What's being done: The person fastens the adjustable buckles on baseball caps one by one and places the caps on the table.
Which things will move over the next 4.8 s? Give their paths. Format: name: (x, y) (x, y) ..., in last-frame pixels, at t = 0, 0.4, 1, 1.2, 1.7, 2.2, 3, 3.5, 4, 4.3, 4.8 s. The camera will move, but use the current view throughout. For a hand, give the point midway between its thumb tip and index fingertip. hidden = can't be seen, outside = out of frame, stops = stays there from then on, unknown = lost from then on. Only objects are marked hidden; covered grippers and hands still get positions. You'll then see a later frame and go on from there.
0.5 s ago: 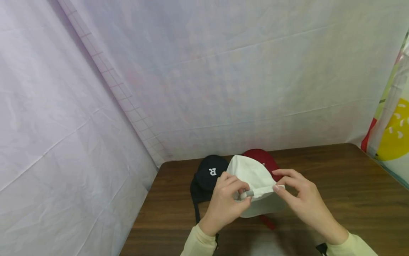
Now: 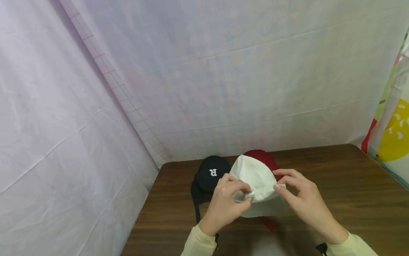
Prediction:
white baseball cap: (256, 185) (254, 186) (252, 186) (252, 187) (252, 188) (252, 188) (242, 192) (244, 195) (254, 204) stops
left hand: (248, 195) (248, 193) (247, 193) (246, 192) (248, 192) (247, 189) (244, 181) (244, 184) (233, 177) (233, 182) (231, 190)
right hand: (272, 188) (273, 187) (273, 187) (273, 187) (275, 186) (268, 176) (242, 178) (242, 181) (251, 179) stops

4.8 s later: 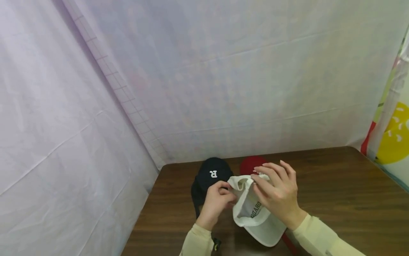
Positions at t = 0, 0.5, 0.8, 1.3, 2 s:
white baseball cap: (256, 208) (256, 208) (255, 206) (265, 204) (281, 216)
left hand: (232, 191) (231, 191) (232, 188) (241, 184) (255, 189)
right hand: (252, 177) (254, 179) (258, 186) (256, 160) (260, 190)

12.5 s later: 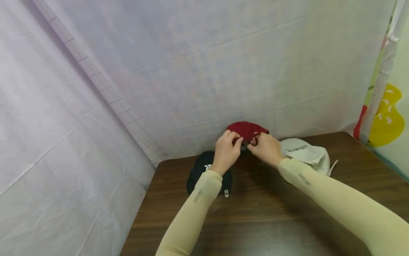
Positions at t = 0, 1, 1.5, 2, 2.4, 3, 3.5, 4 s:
left hand: (240, 138) (238, 143) (236, 144) (236, 145) (237, 146) stops
right hand: (251, 146) (258, 142) (257, 143) stops

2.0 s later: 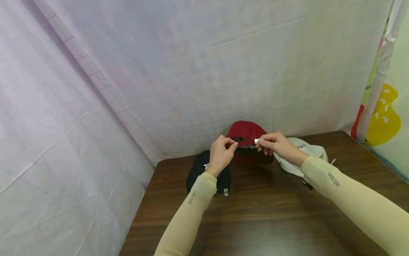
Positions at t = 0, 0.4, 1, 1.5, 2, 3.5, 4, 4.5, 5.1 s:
left hand: (235, 144) (236, 145) (239, 146) (239, 147) (239, 145) (248, 145) stops

